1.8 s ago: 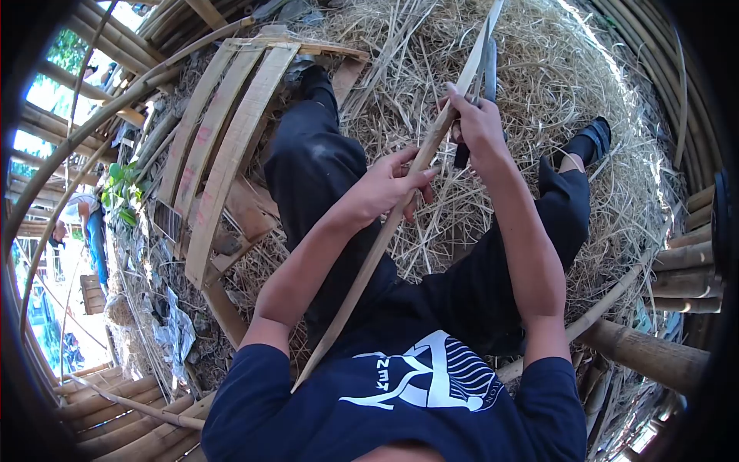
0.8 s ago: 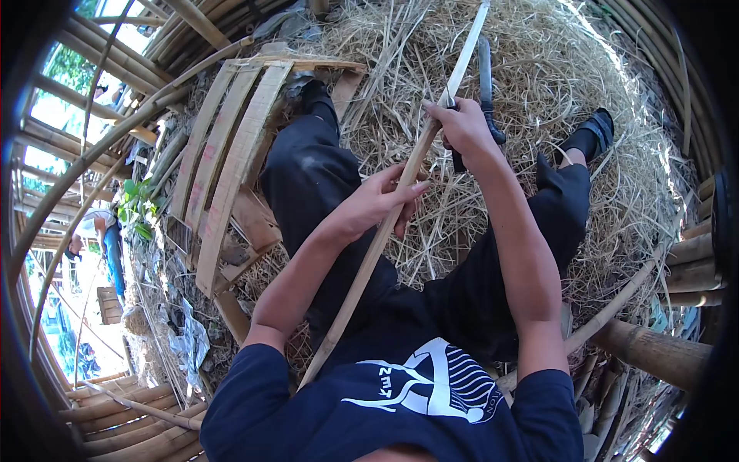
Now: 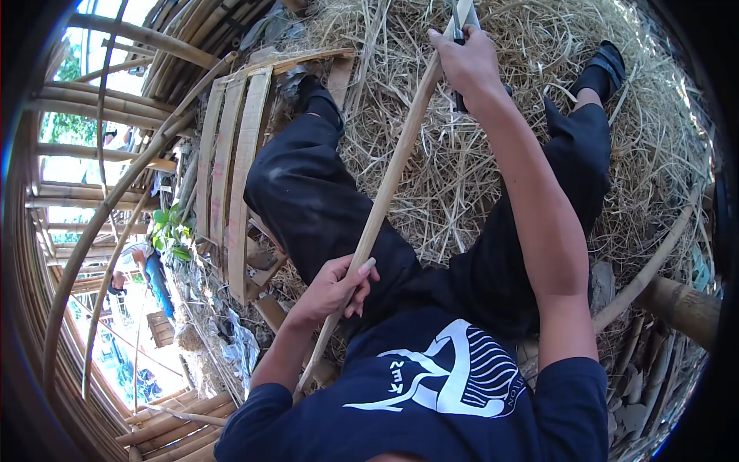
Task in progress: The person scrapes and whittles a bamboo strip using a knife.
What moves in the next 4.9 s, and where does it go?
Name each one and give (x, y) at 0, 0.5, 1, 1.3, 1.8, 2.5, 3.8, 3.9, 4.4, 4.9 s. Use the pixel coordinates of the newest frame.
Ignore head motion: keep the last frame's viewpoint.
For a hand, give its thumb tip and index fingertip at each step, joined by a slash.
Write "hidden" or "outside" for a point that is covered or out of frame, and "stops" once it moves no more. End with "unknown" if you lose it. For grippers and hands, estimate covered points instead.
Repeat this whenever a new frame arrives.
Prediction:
small black-handled knife: (458, 40) (466, 34) (437, 50) (424, 63) (412, 86) (427, 108) (436, 135) (430, 135) (421, 147) (420, 157)
left hand: (367, 263)/(375, 279) (377, 253)/(382, 274) (397, 179)/(398, 196) (412, 190)/(420, 196) (401, 167)/(416, 167) (409, 166)/(417, 164) (398, 173)/(407, 185) (396, 170)/(405, 184) (393, 166)/(399, 194) (401, 171)/(402, 183)
right hand: (432, 35)/(453, 40) (440, 32)/(456, 29) (431, 58)/(449, 56) (421, 75)/(436, 78) (408, 95)/(421, 90) (408, 120)/(426, 132) (446, 148)/(458, 148) (437, 148)/(450, 146) (434, 161)/(445, 158) (432, 172)/(441, 171)

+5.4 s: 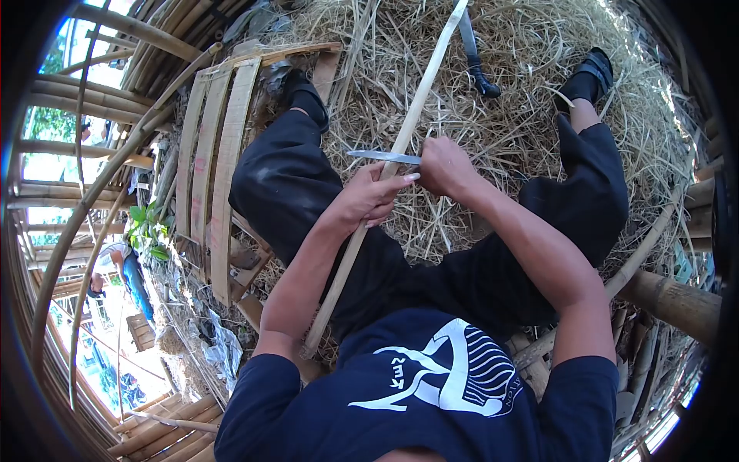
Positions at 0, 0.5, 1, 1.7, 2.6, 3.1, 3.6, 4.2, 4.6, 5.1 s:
long bamboo strip: (390, 166) (394, 171) (392, 158) (380, 154) (373, 147) (372, 159) (363, 150) (375, 125) (382, 128) (393, 130)
small black-handled knife: (412, 161) (427, 108) (413, 133) (408, 143) (413, 124) (494, 59) (409, 115) (429, 91) (457, 57) (458, 45)
left hand: (411, 178)/(399, 184) (403, 190)/(395, 201) (395, 178)/(399, 186) (384, 169)/(389, 177) (369, 166)/(361, 172) (352, 204)/(347, 209) (354, 189)/(353, 196) (370, 154)/(363, 167) (375, 163)/(369, 171) (383, 165)/(377, 169)
right hand: (421, 169)/(432, 168) (434, 127)/(444, 126) (419, 145)/(430, 145) (424, 148)/(435, 151) (418, 124)/(431, 126) (499, 80)/(501, 80) (417, 121)/(433, 124) (437, 95)/(459, 104) (469, 56)/(472, 59) (465, 49)/(488, 67)

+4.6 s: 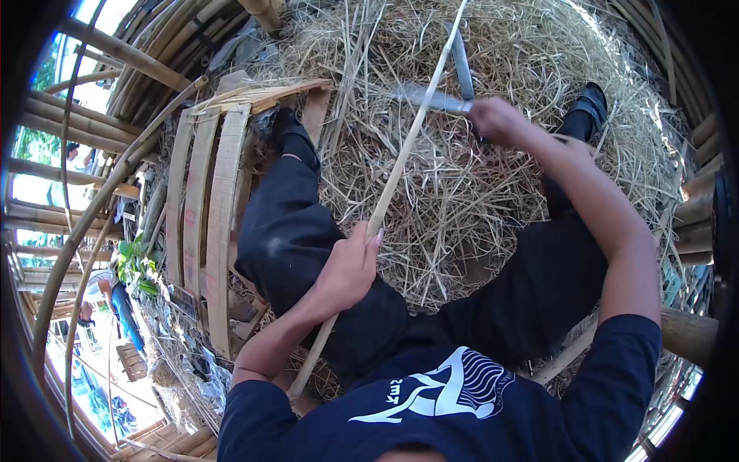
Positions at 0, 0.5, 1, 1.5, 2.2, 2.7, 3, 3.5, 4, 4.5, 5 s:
long bamboo strip: (386, 199) (397, 199) (395, 194) (398, 186) (394, 195) (400, 195) (399, 193) (403, 193) (400, 191) (405, 184) (406, 186)
small black-handled knife: (457, 106) (462, 98) (436, 162) (520, 81) (439, 161) (462, 112) (440, 151) (535, 67) (440, 151) (467, 90) (499, 71)
left hand: (380, 238)/(373, 244) (387, 238)/(380, 240) (384, 239)/(375, 237) (380, 246)/(372, 245) (383, 241)/(376, 242) (388, 243)/(381, 248) (389, 240)/(386, 250) (385, 253)/(380, 260) (385, 230)/(388, 254) (391, 229)/(391, 252) (396, 237)/(389, 246)
right hand: (471, 107)/(472, 108) (470, 104)/(491, 121) (444, 164)/(464, 162) (525, 86)/(540, 111) (448, 156)/(458, 155) (475, 119)/(491, 133) (448, 152)/(466, 160) (533, 67)/(549, 83) (453, 157)/(469, 159) (476, 99)/(497, 119) (504, 76)/(516, 91)

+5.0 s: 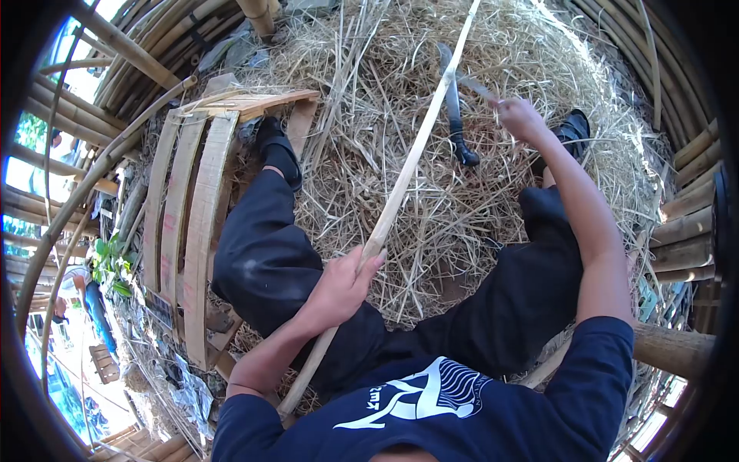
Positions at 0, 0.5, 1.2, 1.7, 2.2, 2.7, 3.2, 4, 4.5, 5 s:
long bamboo strip: (391, 208) (392, 204) (386, 211) (384, 214) (384, 217) (373, 217) (384, 196) (376, 206) (385, 205) (387, 201)
small black-handled knife: (488, 96) (444, 136) (533, 79) (454, 121) (460, 104) (406, 175) (417, 172) (504, 117) (414, 187) (480, 124)
left hand: (379, 258)/(371, 266) (378, 259)/(372, 272) (367, 270)/(361, 283) (377, 265)/(367, 258) (373, 270)/(369, 266) (380, 236)/(384, 234) (403, 191)/(388, 201) (376, 234)/(365, 233) (384, 226)/(372, 224) (381, 235)/(368, 231)
right hand: (492, 102)/(503, 116) (454, 141)/(469, 149) (526, 84)/(533, 98) (463, 123)/(474, 131) (471, 109)/(483, 126) (423, 185)/(446, 186) (433, 179)/(453, 190) (511, 125)/(517, 135) (426, 197)/(443, 197) (481, 128)/(495, 147)

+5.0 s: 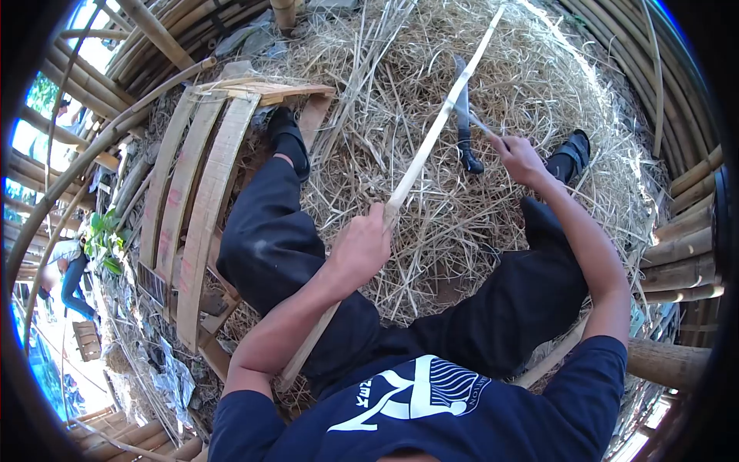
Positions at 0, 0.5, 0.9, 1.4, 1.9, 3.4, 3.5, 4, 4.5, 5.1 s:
long bamboo strip: (400, 194) (401, 192) (399, 199) (405, 204) (400, 198) (394, 207) (389, 207) (400, 200) (399, 204) (402, 197)
small black-handled knife: (490, 133) (441, 172) (510, 133) (504, 115) (420, 201) (492, 127) (534, 130) (424, 196) (504, 121) (496, 131)
left hand: (391, 226)/(378, 221) (390, 224)/(378, 220) (397, 227)/(385, 223) (415, 226)/(409, 225) (405, 217)/(404, 228) (394, 223)/(389, 233) (389, 231)/(384, 244) (400, 211)/(399, 229) (393, 232)/(389, 248) (400, 215)/(402, 205)
right hand: (491, 137)/(501, 156) (452, 177)/(464, 176) (516, 138)/(525, 151) (511, 124)/(521, 149) (432, 210)/(451, 215) (497, 148)/(500, 155) (534, 133)/(538, 144) (439, 203)/(455, 211) (509, 137)/(506, 146) (494, 138)/(501, 171)

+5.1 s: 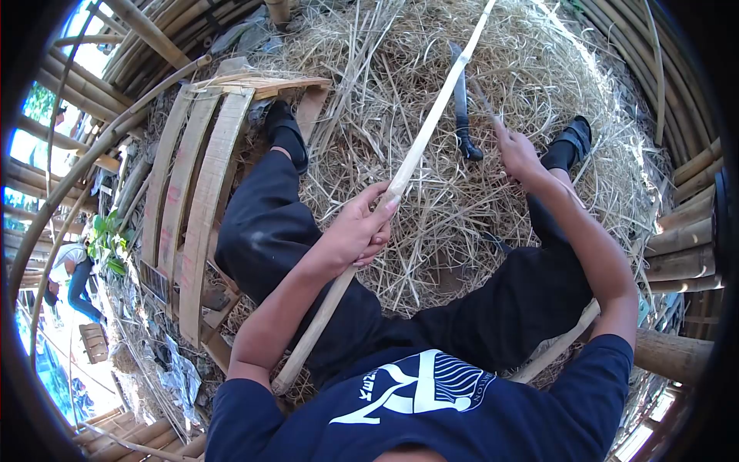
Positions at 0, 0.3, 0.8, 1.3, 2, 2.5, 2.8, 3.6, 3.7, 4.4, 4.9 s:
small black-handled knife: (493, 117) (429, 174) (496, 114) (446, 134) (513, 102) (449, 133) (549, 94) (478, 90) (473, 90) (506, 99) (454, 108)
left hand: (395, 202)/(398, 193) (400, 206)/(396, 181) (388, 227)/(386, 199) (389, 218)/(383, 190) (389, 218)/(389, 197) (391, 212)/(390, 192) (375, 229)/(377, 207) (385, 220)/(382, 198) (384, 218)/(382, 196) (385, 223)/(382, 200) (395, 238)/(382, 236)
right hand: (492, 124)/(500, 157) (441, 179)/(463, 196) (493, 123)/(503, 136) (457, 142)/(474, 163) (514, 105)/(522, 131) (456, 135)/(475, 146) (541, 100)/(549, 117) (481, 95)/(501, 116) (479, 96)/(497, 119) (501, 94)/(507, 120) (433, 113)/(440, 127)

